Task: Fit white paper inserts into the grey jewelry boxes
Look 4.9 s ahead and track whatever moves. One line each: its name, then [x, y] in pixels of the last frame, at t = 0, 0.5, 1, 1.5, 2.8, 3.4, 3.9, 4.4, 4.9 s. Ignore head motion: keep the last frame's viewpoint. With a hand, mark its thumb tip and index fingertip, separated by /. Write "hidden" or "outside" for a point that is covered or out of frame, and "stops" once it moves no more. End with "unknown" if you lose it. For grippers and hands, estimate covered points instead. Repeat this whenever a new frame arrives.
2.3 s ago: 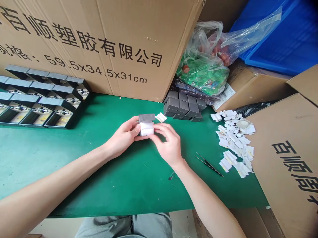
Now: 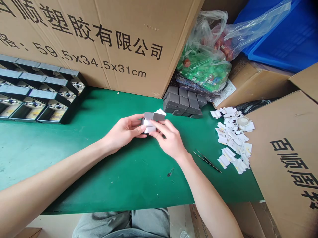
grey hinged jewelry box: [153, 120] [152, 115] [151, 117] [147, 121] [144, 125] [147, 123] [150, 122] [149, 121] [139, 110]
white padded box insert: [150, 126] [151, 123] [150, 125] [147, 128] [147, 130] [147, 130] [148, 129] [147, 128] [140, 118]
left hand: [152, 126]/[152, 116] [150, 126]/[153, 116] [150, 129]/[149, 117] [152, 124]/[149, 119] [152, 123]/[153, 121] [152, 125]/[153, 121] [156, 134]/[154, 123] [155, 132]/[153, 119] [143, 109]/[145, 106]
right hand: [152, 131]/[147, 121] [153, 128]/[151, 121] [153, 131]/[151, 122] [153, 129]/[150, 125] [153, 127]/[149, 128] [153, 127]/[150, 125] [154, 124]/[154, 123] [153, 123]/[155, 123] [146, 110]/[146, 111]

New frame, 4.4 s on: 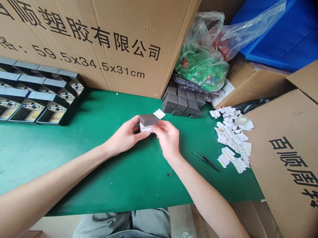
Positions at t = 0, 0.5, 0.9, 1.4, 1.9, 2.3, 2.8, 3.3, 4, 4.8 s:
grey hinged jewelry box: [148, 122] [138, 111] [136, 112] [135, 113] [138, 113] [138, 112] [136, 114] [144, 118] [142, 119] [145, 112]
white padded box insert: [146, 129] [139, 119] [137, 119] [135, 121] [138, 121] [136, 120] [138, 122] [144, 126] [142, 127] [144, 117]
left hand: [154, 133]/[151, 120] [142, 111]/[144, 107] [140, 110]/[142, 107] [139, 114]/[141, 110] [141, 113]/[144, 110] [140, 113]/[142, 108] [143, 117]/[142, 114] [146, 119]/[148, 116] [148, 122]/[144, 117] [146, 122]/[143, 110]
right hand: [152, 124]/[154, 124] [144, 111]/[145, 112] [143, 112]/[142, 114] [140, 114]/[138, 116] [142, 113]/[144, 116] [139, 116]/[144, 116] [138, 121]/[143, 119] [143, 117]/[146, 114] [143, 118]/[146, 115] [142, 122]/[141, 114]

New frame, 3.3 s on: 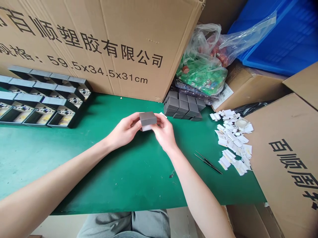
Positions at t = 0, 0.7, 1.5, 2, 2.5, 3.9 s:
grey hinged jewelry box: [148, 120] [145, 121] [148, 114] [148, 115] [145, 114] [148, 118]
white padded box insert: [147, 128] [145, 129] [147, 119] [146, 120] [145, 119] [146, 123]
left hand: [149, 121]/[151, 118] [151, 124]/[147, 120] [150, 124]/[146, 112] [147, 119]/[148, 112] [147, 117]/[148, 115] [149, 120]/[149, 115]

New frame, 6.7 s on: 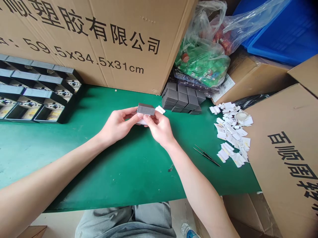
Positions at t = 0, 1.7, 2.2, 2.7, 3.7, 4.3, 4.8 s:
grey hinged jewelry box: [146, 113] [140, 109] [143, 111] [142, 110] [142, 110] [139, 113] [142, 117]
white padded box insert: [143, 120] [139, 114] [141, 115] [140, 114] [140, 115] [138, 118] [140, 121]
white paper insert: hidden hidden hidden hidden [232, 130] [149, 113] [149, 114]
left hand: [146, 115]/[147, 110] [143, 112]/[140, 110] [145, 113]/[142, 111] [145, 112]/[142, 111] [144, 112]/[141, 111] [141, 114]/[138, 103] [144, 116]/[142, 108]

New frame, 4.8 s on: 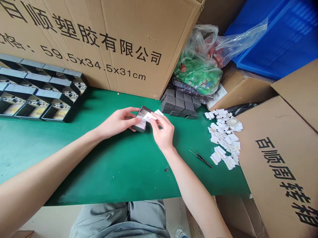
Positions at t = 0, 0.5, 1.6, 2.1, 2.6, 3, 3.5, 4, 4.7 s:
grey hinged jewelry box: [142, 119] [144, 120] [147, 124] [150, 128] [151, 120] [150, 121] [144, 115] [144, 118] [153, 116]
white padded box insert: [141, 123] [142, 124] [145, 128] [147, 132] [145, 120] [145, 120] [138, 115] hidden hidden
left hand: [145, 119]/[142, 112] [147, 121]/[144, 111] [148, 126]/[147, 113] [149, 132]/[151, 124] [152, 127]/[147, 111] [151, 126]/[148, 112] [137, 109]/[144, 107] [149, 126]/[146, 109] [149, 122]/[144, 108]
right hand: [151, 119]/[150, 114] [149, 119]/[144, 117] [152, 116]/[149, 111] [152, 120]/[152, 120] [153, 115]/[157, 114] [151, 117]/[151, 116] [155, 116]/[149, 110] [141, 127]/[147, 111] [153, 124]/[155, 113]

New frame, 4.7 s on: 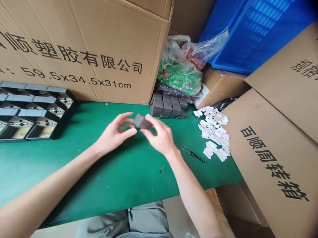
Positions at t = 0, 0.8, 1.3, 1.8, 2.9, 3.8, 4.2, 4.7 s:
grey hinged jewelry box: [142, 122] [184, 115] [185, 112] stops
grey hinged jewelry box: [42, 124] [42, 124] [42, 124] [42, 124] [113, 110] [126, 123] stops
white paper insert with adhesive strips: [148, 116] [148, 116] [148, 116] [148, 116] [148, 116] [147, 120] [143, 121] [141, 125]
left hand: [138, 128]/[133, 116] [138, 134]/[141, 132] [138, 135]/[142, 135] [133, 133]/[139, 134] [125, 128]/[128, 133] [126, 118]/[124, 114] [126, 117]/[123, 114] [128, 119]/[125, 116]
right hand: [143, 130]/[143, 119] [184, 117]/[183, 111] [194, 118]/[195, 108] [85, 142]/[81, 147] [114, 124]/[112, 126] [147, 120]/[148, 119] [143, 124]/[141, 126] [146, 121]/[144, 123]

